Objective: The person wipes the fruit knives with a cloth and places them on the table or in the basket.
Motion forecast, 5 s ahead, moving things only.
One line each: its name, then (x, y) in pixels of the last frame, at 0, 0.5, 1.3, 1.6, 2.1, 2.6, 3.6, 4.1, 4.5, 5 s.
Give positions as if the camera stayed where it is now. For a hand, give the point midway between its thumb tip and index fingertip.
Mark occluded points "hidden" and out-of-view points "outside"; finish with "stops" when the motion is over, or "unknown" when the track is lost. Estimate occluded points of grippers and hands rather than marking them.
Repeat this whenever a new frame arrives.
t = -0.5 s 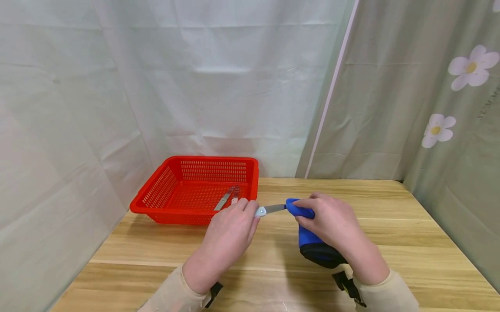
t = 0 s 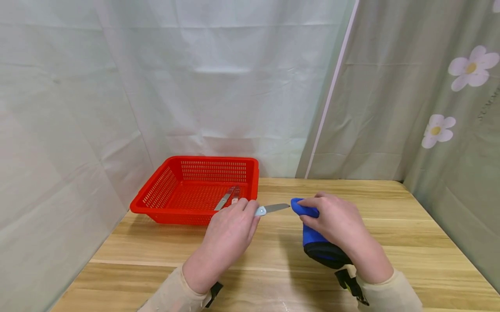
blue and black cloth: (313, 237) (312, 235) (309, 235) (305, 239) (294, 245) (293, 247) (307, 239) (309, 234) (295, 246) (294, 247)
right hand: (291, 212) (290, 210) (286, 210) (282, 212) (270, 222) (267, 225) (284, 215) (286, 210) (269, 223) (269, 224)

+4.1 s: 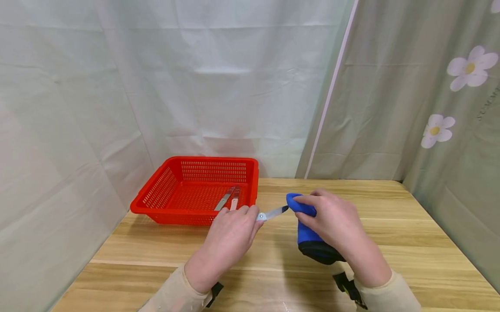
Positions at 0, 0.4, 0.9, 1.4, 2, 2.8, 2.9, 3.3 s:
fruit knife with light blue handle: (263, 217) (262, 217) (262, 217) (263, 216) (263, 215) (252, 208) (249, 207) hidden
blue and black cloth: (309, 234) (294, 246) (294, 246) (301, 242) (309, 237) (309, 236) (307, 235) hidden
left hand: (250, 224) (250, 224) (251, 224) (250, 224) (249, 224) (238, 216) (236, 214) unknown
right hand: (286, 210) (269, 223) (268, 224) (278, 218) (287, 213) stops

